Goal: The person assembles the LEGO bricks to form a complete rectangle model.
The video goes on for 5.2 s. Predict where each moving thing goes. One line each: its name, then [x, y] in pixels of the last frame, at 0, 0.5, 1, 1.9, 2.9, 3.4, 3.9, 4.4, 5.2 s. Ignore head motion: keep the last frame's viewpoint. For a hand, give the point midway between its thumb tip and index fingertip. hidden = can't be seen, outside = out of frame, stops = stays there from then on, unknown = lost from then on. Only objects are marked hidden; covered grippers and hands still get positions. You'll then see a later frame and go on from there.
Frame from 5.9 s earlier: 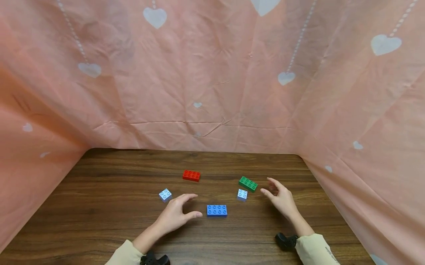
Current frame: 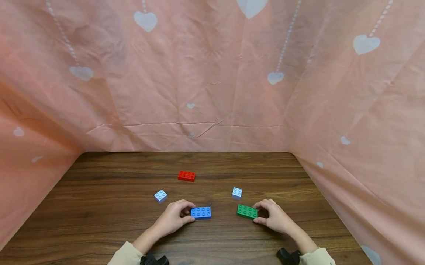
long green LEGO brick: [247, 212] [237, 216] [227, 217] [217, 217] stops
right hand: [256, 214] [246, 217] [237, 219] [227, 219] [225, 218] [224, 218] [224, 210] [215, 197] [203, 186]

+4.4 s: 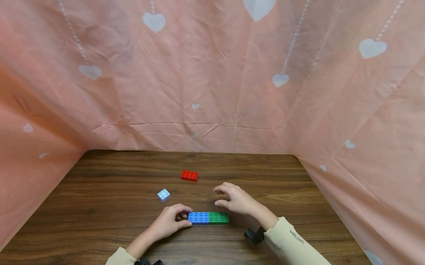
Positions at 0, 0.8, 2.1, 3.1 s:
right hand: [218, 197] [206, 186] [199, 173] [196, 179]

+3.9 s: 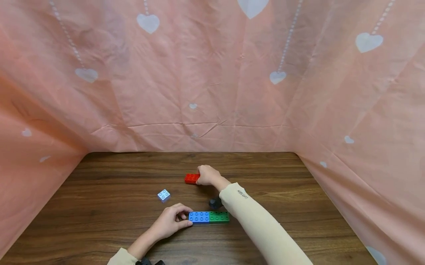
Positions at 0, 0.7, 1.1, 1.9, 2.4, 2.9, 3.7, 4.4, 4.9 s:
long red LEGO brick: [193, 179] [199, 181] [201, 184] [204, 191] [207, 196] [209, 202] [209, 213] stops
right hand: [202, 180] [207, 182] [210, 186] [212, 193] [215, 198] [217, 203] [217, 214] stops

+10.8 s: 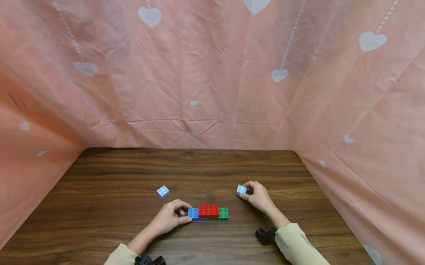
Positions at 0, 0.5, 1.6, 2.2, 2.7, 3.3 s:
small light blue square LEGO brick: [241, 190] [242, 192] [234, 201] [227, 209] stops
right hand: [245, 192] [246, 194] [238, 203] [230, 211] stops

